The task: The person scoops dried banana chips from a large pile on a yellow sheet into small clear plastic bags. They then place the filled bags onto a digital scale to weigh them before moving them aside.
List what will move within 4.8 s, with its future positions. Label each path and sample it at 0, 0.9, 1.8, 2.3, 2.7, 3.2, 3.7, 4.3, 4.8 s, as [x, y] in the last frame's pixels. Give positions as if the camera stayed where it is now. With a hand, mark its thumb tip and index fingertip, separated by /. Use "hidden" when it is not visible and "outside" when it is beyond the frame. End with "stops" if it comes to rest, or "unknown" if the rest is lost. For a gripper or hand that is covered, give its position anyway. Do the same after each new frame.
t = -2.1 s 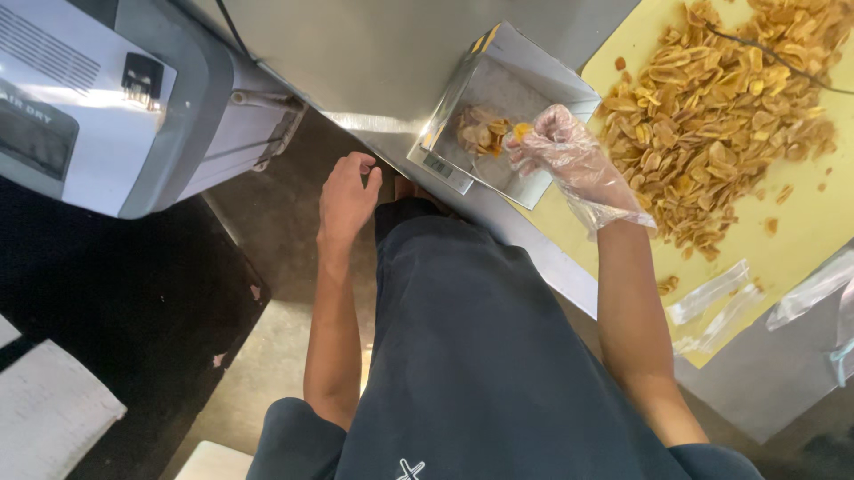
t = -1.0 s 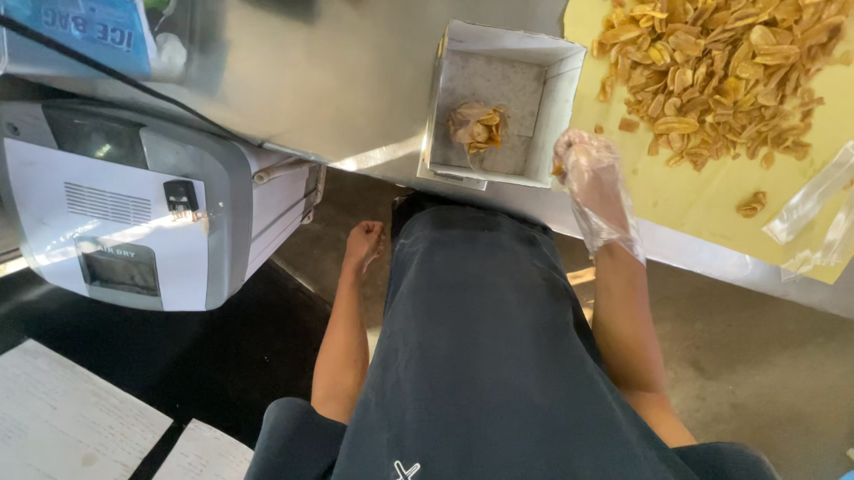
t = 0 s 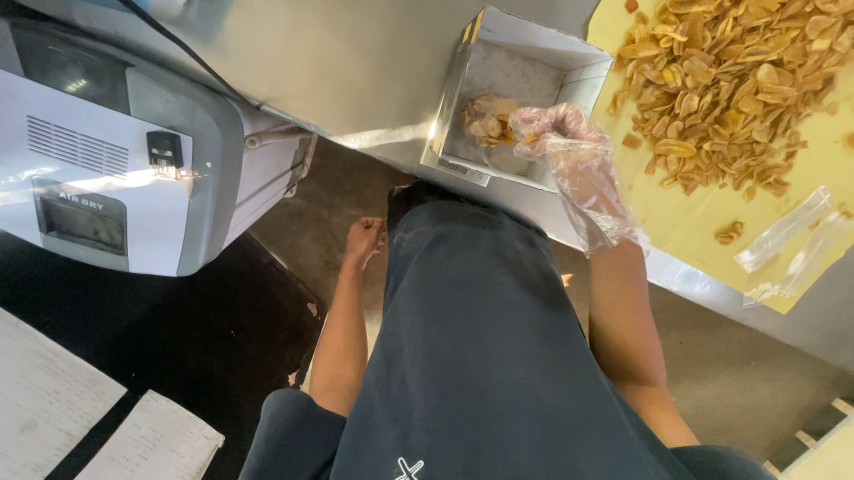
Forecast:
small handful of banana chips: [528, 137] [611, 159] hidden hidden hidden [540, 71] [522, 96] [611, 92] [551, 93]
left hand: [382, 217]/[384, 223] [373, 224]/[377, 225] [387, 194]/[386, 192] [375, 210]/[375, 212] [378, 208]/[380, 212] [383, 207]/[385, 209] [379, 207]/[383, 208] stops
right hand: [528, 142]/[534, 134] [620, 146]/[619, 150] [541, 125]/[533, 120] [498, 82]/[496, 80] [533, 72]/[528, 69] [539, 85]/[529, 70] [522, 100]/[520, 67] [598, 105]/[585, 91] [552, 96]/[550, 77]

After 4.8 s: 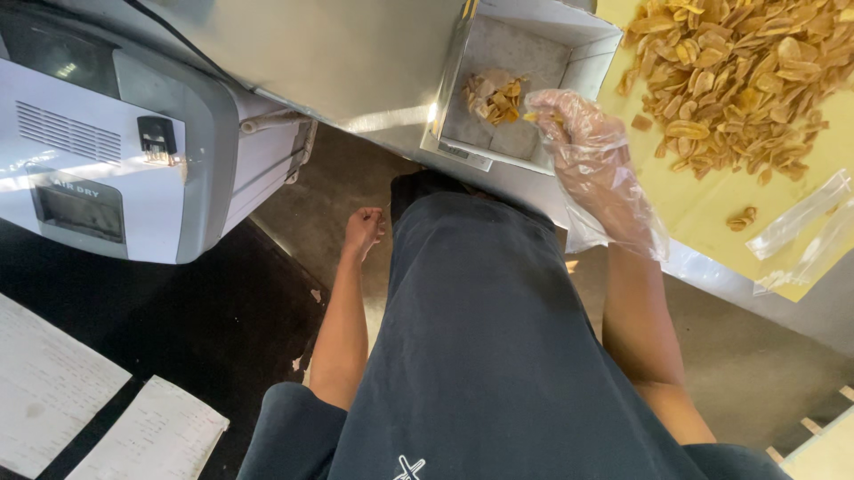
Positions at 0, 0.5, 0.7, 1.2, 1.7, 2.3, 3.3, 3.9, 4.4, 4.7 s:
small clear bag filled with banana chips: [494, 96] [494, 96] [494, 96] [494, 96] [489, 93] outside outside stops
small handful of banana chips: [540, 117] [562, 106] hidden hidden hidden hidden hidden hidden hidden hidden
empty clear plastic bag: [799, 215] [799, 215] [799, 215] [799, 215] [799, 215] [799, 215] [799, 215] [776, 244] outside outside
left hand: [377, 209]/[382, 210] [377, 207]/[383, 207] [378, 207]/[383, 206] [367, 167]/[368, 162] [478, 96]/[488, 82] outside [625, 191]/[638, 176] [651, 179]/[684, 174] [808, 222]/[793, 210] [734, 226]/[724, 227]
right hand: [542, 121]/[539, 101] [547, 118]/[540, 106] [553, 120]/[549, 107] [750, 109]/[760, 82] [687, 170]/[727, 142] [616, 204]/[651, 188] [617, 253]/[616, 253] [691, 239]/[704, 239] [817, 271]/[813, 243] [752, 249]/[732, 243]

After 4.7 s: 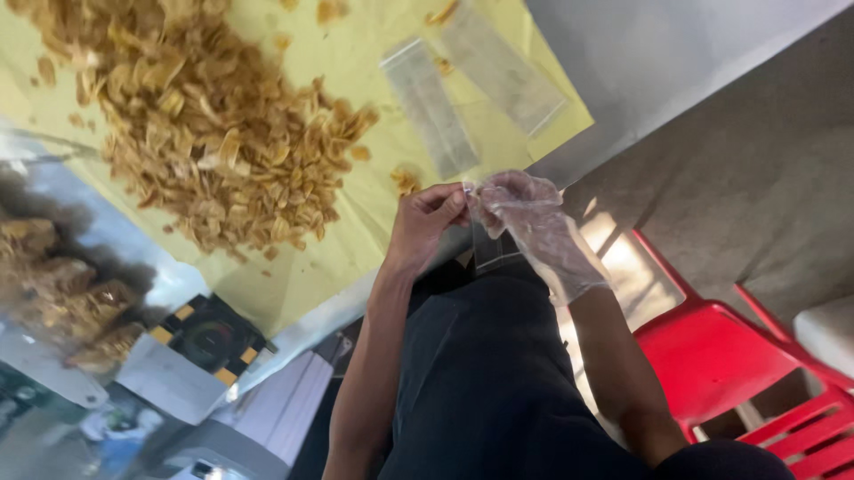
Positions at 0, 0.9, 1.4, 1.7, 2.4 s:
empty clear plastic bag: [491, 232] [418, 246] [442, 253] [395, 224] [389, 230]
left hand: [455, 203]/[466, 199] [443, 222]/[451, 219] [441, 200]/[438, 198] [447, 204]/[433, 199] [447, 233]/[444, 218]
right hand: [484, 200]/[481, 206] [466, 218]/[466, 216] [472, 235]/[483, 240] [442, 204]/[449, 190] [476, 208]/[458, 203]

